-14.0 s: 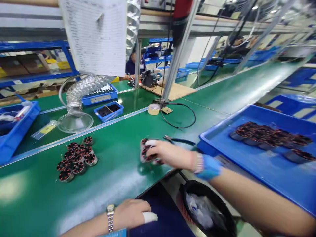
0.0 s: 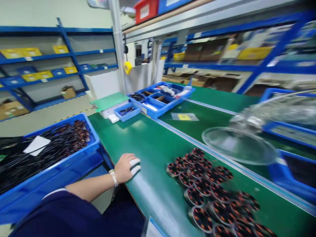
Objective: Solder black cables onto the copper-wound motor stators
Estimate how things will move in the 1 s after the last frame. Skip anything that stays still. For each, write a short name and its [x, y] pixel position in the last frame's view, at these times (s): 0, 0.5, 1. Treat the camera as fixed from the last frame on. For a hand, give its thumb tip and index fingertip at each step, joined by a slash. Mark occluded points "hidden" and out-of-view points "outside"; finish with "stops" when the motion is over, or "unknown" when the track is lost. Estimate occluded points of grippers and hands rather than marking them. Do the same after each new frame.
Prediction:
left hand: [138, 168]/[139, 162] [133, 169]/[135, 165] outside

